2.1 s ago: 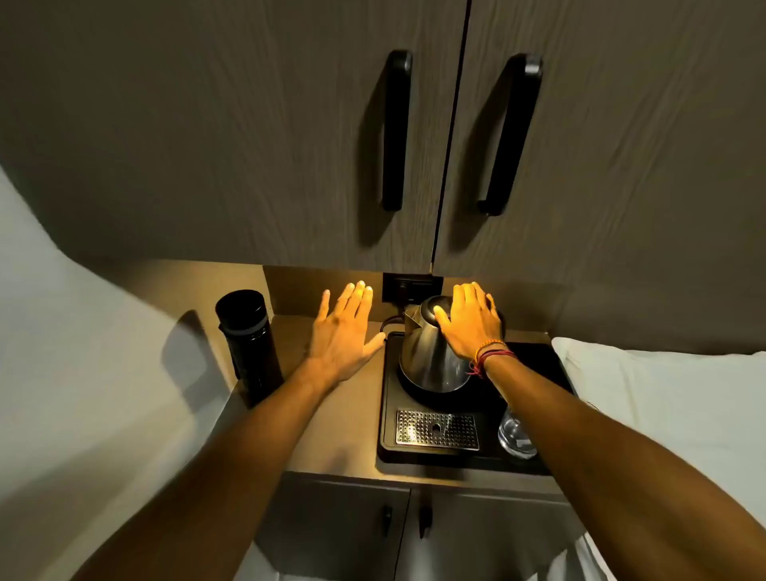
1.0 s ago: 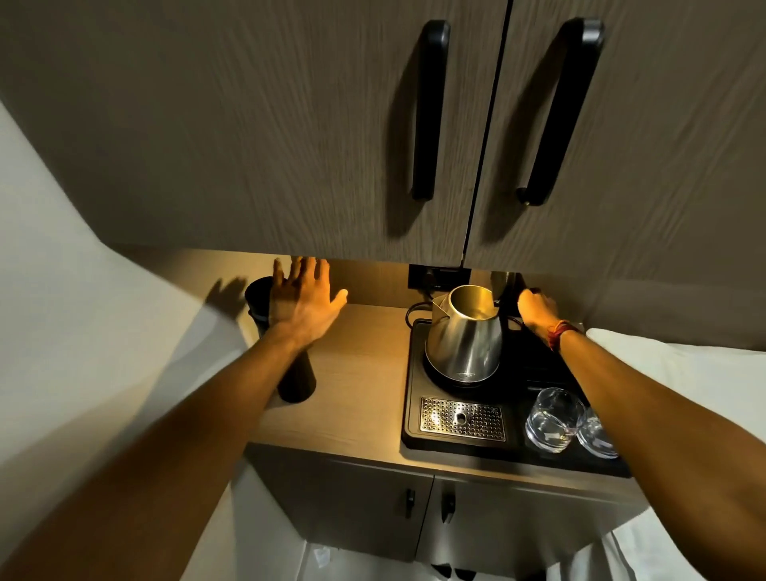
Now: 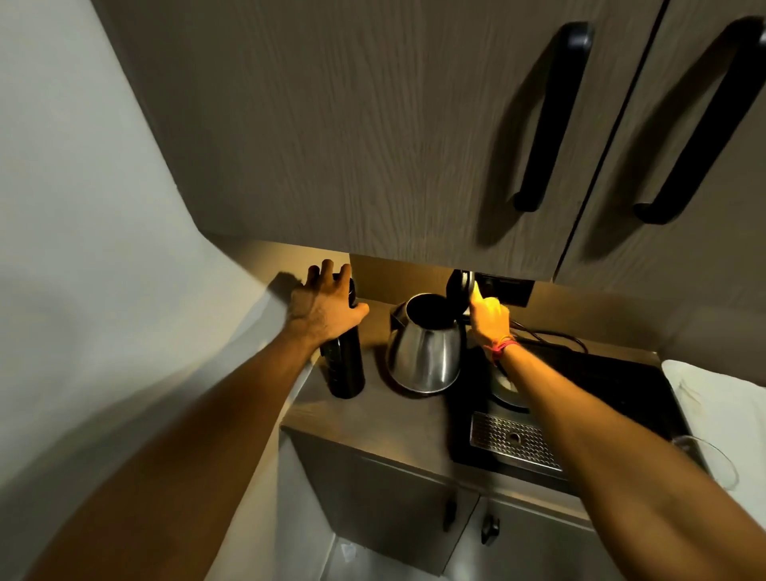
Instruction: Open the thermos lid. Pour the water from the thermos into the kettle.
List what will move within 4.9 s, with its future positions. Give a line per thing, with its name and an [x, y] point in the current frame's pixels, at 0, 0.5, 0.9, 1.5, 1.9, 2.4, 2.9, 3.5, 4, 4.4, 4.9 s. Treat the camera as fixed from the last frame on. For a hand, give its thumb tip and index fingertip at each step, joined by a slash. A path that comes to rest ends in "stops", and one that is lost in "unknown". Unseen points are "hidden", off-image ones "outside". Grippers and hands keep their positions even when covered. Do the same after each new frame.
stainless steel electric kettle: [426, 347] [401, 360] stops
black thermos: [341, 347] [341, 347] [341, 347] [341, 347] [341, 347] [336, 343] [336, 355] [322, 351] [318, 352] [320, 350] [334, 348]
round black thermos lid: [336, 287] [334, 287] [338, 288] [378, 416] [389, 426] stops
left hand: [360, 307]/[343, 271] [356, 293]/[322, 265] [351, 311]/[337, 270] [387, 436]/[384, 392] [388, 422]/[361, 383] [363, 338]/[325, 318] [366, 350]/[341, 324] [368, 355]/[344, 318] [362, 361]/[344, 319] [362, 356]/[347, 317] [376, 353]/[352, 316]
right hand: [470, 301]/[474, 321] [433, 303]/[439, 324] [428, 301]/[429, 280] [428, 306]/[432, 283] [428, 311]/[434, 286] [428, 314]/[433, 286] [429, 309]/[433, 288] [433, 315]/[435, 289] [433, 315]/[435, 290] [433, 317]/[436, 290] [433, 315]/[434, 297]

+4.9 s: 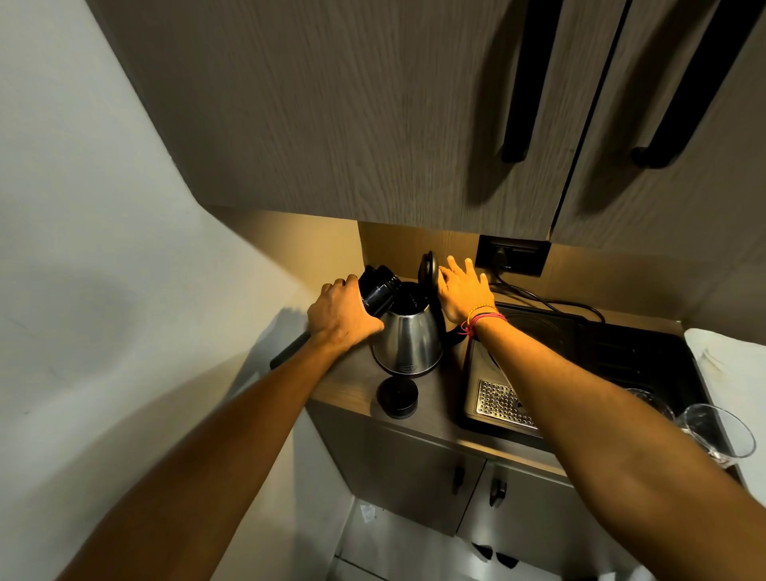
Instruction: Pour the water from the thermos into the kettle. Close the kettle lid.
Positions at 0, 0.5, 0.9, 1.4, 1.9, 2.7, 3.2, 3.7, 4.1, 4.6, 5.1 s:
stainless steel electric kettle: [407, 332] [406, 332] [401, 334] [409, 332] [409, 332] [413, 330] [462, 295] [542, 314] [543, 316] [540, 322] [537, 323]
left hand: [381, 324]/[356, 288] [361, 316]/[332, 291] [362, 321]/[334, 296] [408, 337]/[401, 320] [411, 339]/[388, 278] [424, 342]/[397, 287] [476, 306]/[447, 250] [565, 325]/[535, 265] [569, 328]/[538, 267] [563, 332]/[529, 277] [550, 334]/[536, 263]
right hand: [438, 285]/[441, 267] [415, 279]/[427, 284] [399, 291]/[415, 287] [407, 291]/[413, 272] [411, 292]/[414, 275] [446, 309]/[440, 298] [504, 273]/[498, 265] [595, 295]/[588, 284] [598, 296]/[589, 286] [590, 299]/[581, 290] [590, 307]/[586, 275]

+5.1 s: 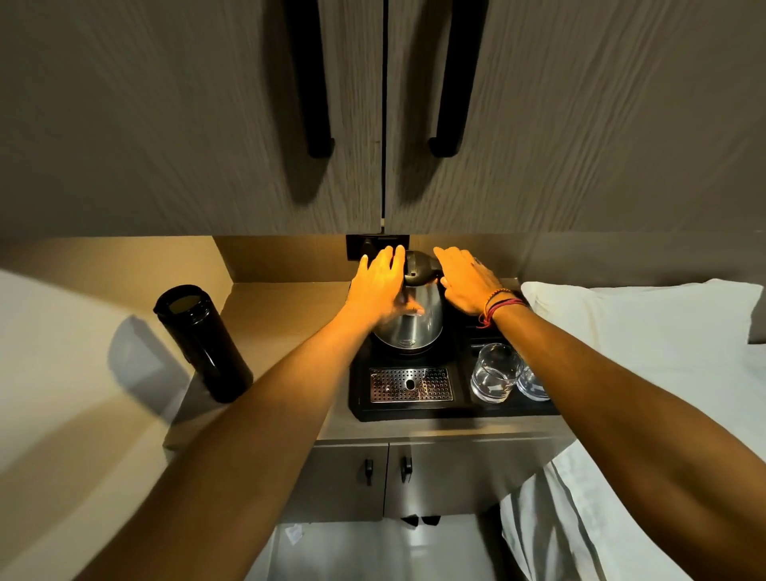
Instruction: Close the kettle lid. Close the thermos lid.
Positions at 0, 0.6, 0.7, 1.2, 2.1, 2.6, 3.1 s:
round black thermos lid: hidden [297, 403] [299, 400] [186, 267] [177, 286] [181, 287] [175, 290]
left hand: [418, 312]/[395, 248] [306, 427]/[291, 389] [305, 419]/[289, 387] [211, 287]/[166, 257] [193, 294]/[179, 260] [203, 284]/[175, 232] [385, 293]/[377, 243]
right hand: [447, 280]/[439, 253] [316, 384]/[308, 352] [314, 388]/[305, 353] [254, 322]/[252, 274] [184, 349]/[207, 315] [191, 354]/[216, 309] [437, 279]/[453, 241]

